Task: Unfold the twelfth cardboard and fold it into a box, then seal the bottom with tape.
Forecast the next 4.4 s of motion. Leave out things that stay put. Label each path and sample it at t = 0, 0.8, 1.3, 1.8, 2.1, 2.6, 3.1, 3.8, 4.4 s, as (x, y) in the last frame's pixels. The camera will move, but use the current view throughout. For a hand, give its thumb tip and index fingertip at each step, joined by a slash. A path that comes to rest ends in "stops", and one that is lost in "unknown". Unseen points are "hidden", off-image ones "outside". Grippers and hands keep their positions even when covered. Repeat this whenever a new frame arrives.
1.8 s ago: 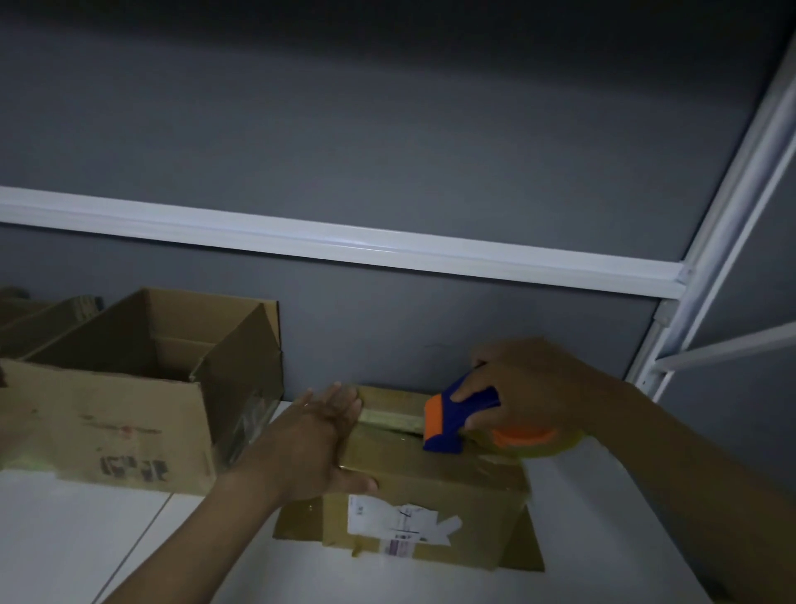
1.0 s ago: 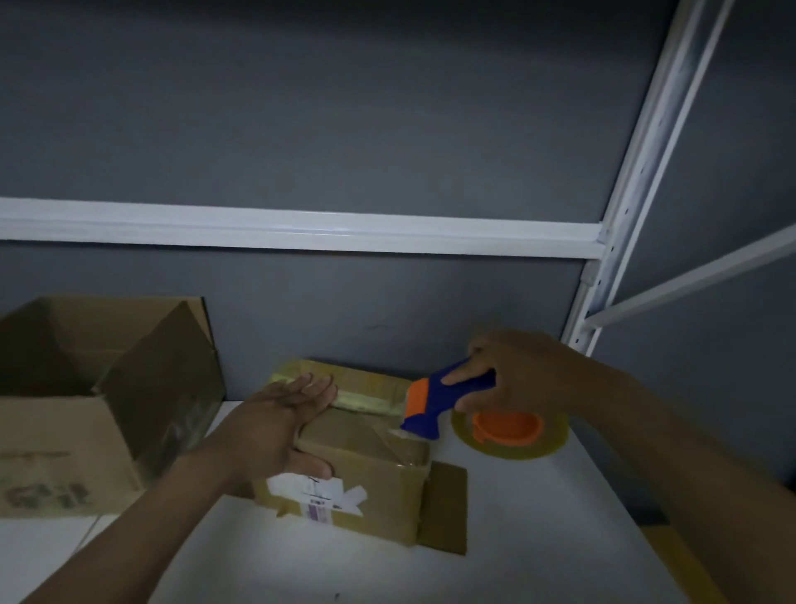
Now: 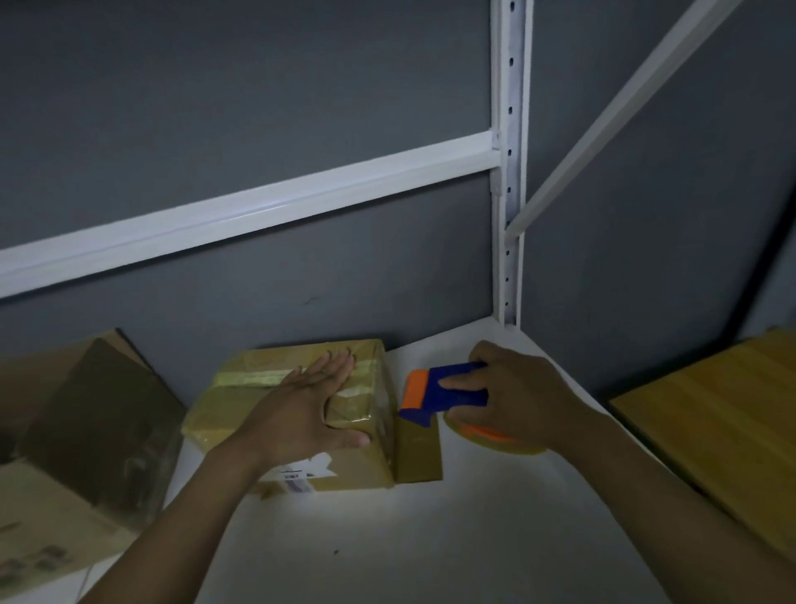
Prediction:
small cardboard box with white label: (305, 417) (306, 424) (312, 424) (307, 421) (303, 422) (292, 434) (297, 439) (340, 446) (338, 448)
blue and orange tape dispenser: (473, 405) (484, 446) (500, 438) (500, 438) (500, 438) (500, 438) (500, 438) (491, 449) (468, 370)
left hand: (368, 439)/(352, 348) (388, 428)/(350, 345) (379, 440)/(356, 347) (377, 430)/(355, 346) (373, 433)/(353, 348) (274, 378)/(255, 354) (265, 492)/(259, 407) (353, 452)/(299, 402) (434, 406)/(405, 348)
right hand: (445, 406)/(441, 374) (481, 392)/(479, 404) (395, 354)/(388, 367) (400, 383)/(397, 392) (380, 367)/(361, 382) (346, 406)/(349, 383) (348, 360)/(346, 335) (520, 426)/(516, 423) (472, 350)/(474, 301)

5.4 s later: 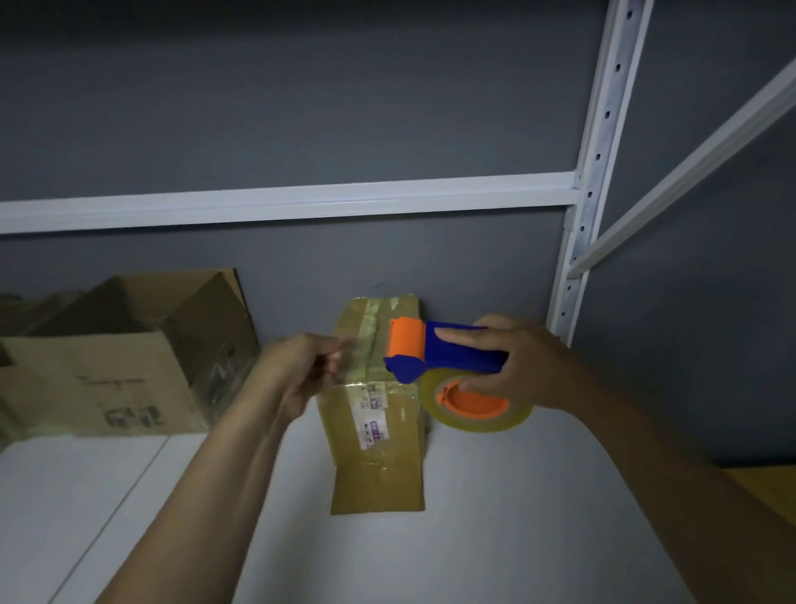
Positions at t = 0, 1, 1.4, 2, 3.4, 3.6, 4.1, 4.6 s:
small cardboard box with white label: (373, 392) (356, 392) (366, 393) (359, 386) (380, 396) (370, 395) (363, 398) (358, 394)
blue and orange tape dispenser: (460, 374) (453, 392) (465, 396) (451, 421) (499, 492) stops
left hand: (341, 347)/(343, 348) (368, 404)/(353, 349) (379, 446)/(381, 377) (390, 428)/(382, 362) (381, 373)/(372, 347) (372, 370)/(366, 345) (304, 394)/(325, 373) (340, 425)/(329, 374)
right hand: (459, 382)/(443, 318) (440, 397)/(415, 346) (452, 401)/(431, 350) (442, 430)/(429, 371) (421, 367)/(422, 354) (419, 380)/(403, 375) (407, 411)/(392, 360) (383, 418)/(386, 366)

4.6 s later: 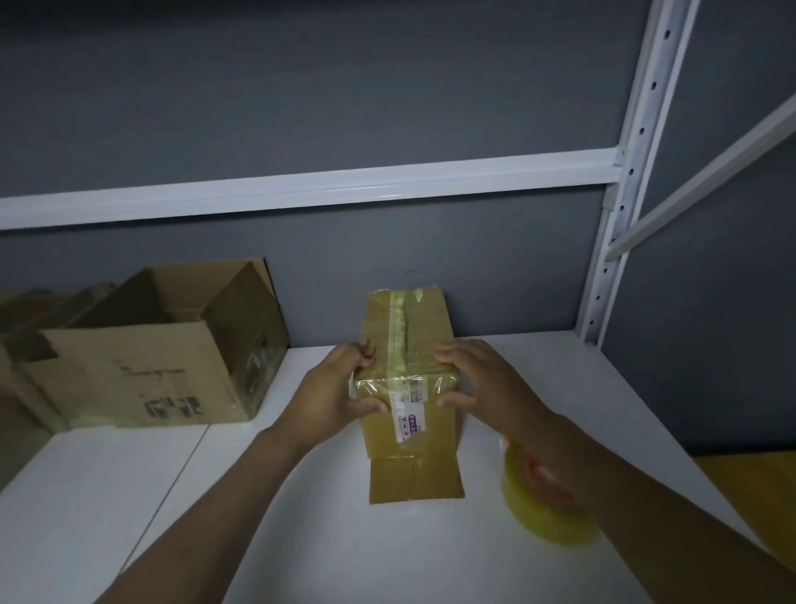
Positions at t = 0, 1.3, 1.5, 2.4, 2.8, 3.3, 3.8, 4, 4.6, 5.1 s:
small cardboard box with white label: (408, 380) (408, 380) (401, 390) (373, 390) (399, 400) stops
blue and orange tape dispenser: (551, 486) (551, 486) (551, 486) (551, 486) (549, 467) (534, 366) (512, 374) (519, 381) (524, 368) (543, 377)
left hand: (388, 411)/(373, 361) (373, 318)/(373, 306) (380, 315)/(369, 299) (383, 430)/(379, 377) (443, 388)/(415, 372) (519, 401)/(486, 358) (447, 311)/(465, 332) (420, 340)/(426, 352) (453, 319)/(464, 344) (338, 361)/(341, 368)
right hand: (432, 404)/(431, 352) (451, 381)/(435, 357) (436, 395)/(423, 365) (433, 356)/(429, 321) (541, 448)/(552, 445) (532, 358)/(556, 349) (497, 387)/(495, 298) (500, 394)/(490, 311) (512, 380)/(512, 301) (524, 381)/(504, 310)

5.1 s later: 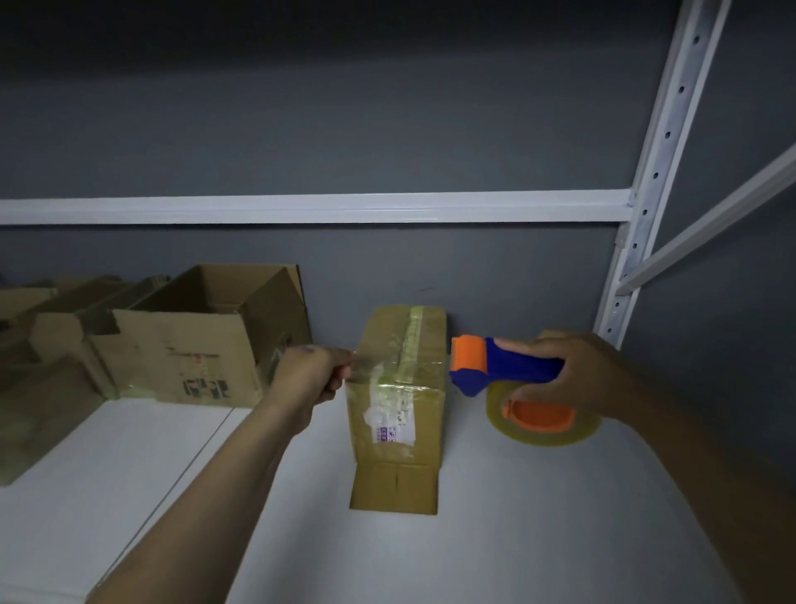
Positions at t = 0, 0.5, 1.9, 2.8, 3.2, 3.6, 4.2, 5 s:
small cardboard box with white label: (399, 396) (399, 396) (395, 385) (385, 383) (383, 384) (374, 384) stops
blue and orange tape dispenser: (525, 392) (492, 403) (484, 469) (517, 478) stops
left hand: (347, 359)/(348, 364) (338, 374)/(341, 405) (416, 432)/(413, 361) (397, 359)/(376, 337) (380, 359)/(381, 341) (326, 392)/(356, 369) (351, 406)/(359, 369) (359, 388)/(371, 355)
right hand: (509, 395)/(498, 329) (472, 403)/(459, 340) (463, 446)/(457, 406) (428, 384)/(407, 398) (402, 361)/(392, 354) (416, 386)/(404, 357) (400, 409)/(402, 356) (409, 386)/(402, 359)

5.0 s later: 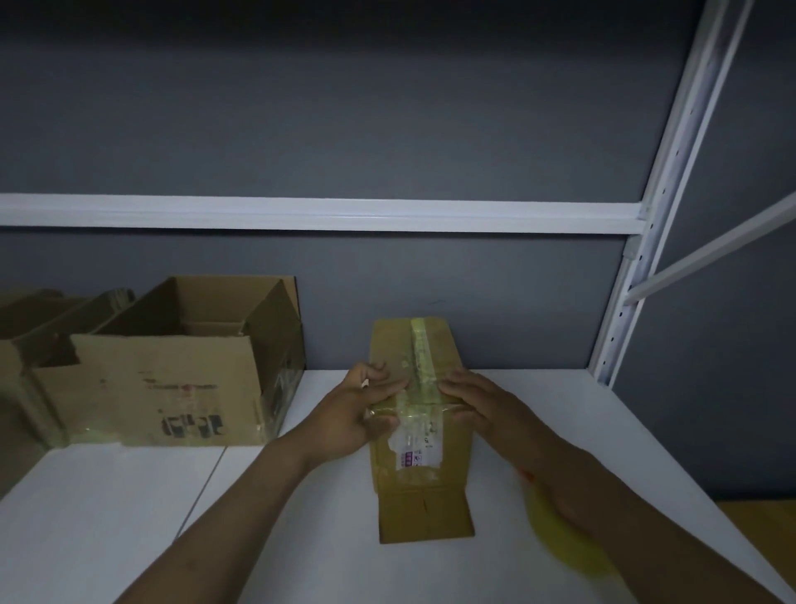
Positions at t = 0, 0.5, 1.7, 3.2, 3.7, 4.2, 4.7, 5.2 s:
small cardboard box with white label: (420, 413) (394, 442) (400, 449) (400, 443) (392, 450) (391, 444) (387, 431) (300, 483)
left hand: (400, 417)/(406, 378) (366, 369)/(348, 349) (345, 399)/(330, 400) (350, 448)/(284, 361) (333, 394)/(319, 409) (327, 347)/(296, 328) (330, 457)/(305, 410) (190, 561)/(113, 496)
right hand: (454, 410)/(440, 380) (476, 411)/(454, 389) (457, 413)/(480, 396) (481, 415)/(481, 418) (485, 384)/(483, 374) (487, 378)/(479, 371) (444, 423)/(465, 385) (351, 510)/(383, 431)

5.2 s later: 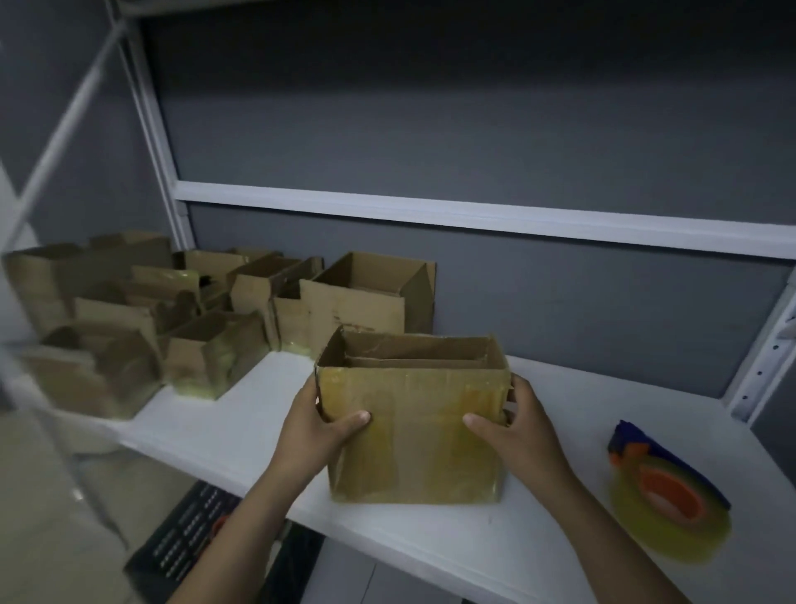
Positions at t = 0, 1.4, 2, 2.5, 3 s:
small cardboard box with white label: (414, 421) (328, 358) (292, 354) (292, 354) hidden
blue and orange tape dispenser: (667, 492) (667, 492) (667, 492) (655, 499) (635, 484)
left hand: (372, 406)/(337, 364) (225, 315)/(202, 270) (400, 369)/(393, 346) (538, 432)/(527, 412) (574, 420)/(567, 409)
right hand: (463, 414)/(492, 375) (296, 340)/(320, 330) (501, 417)/(514, 391) (609, 481)/(639, 458) (611, 474)/(634, 434)

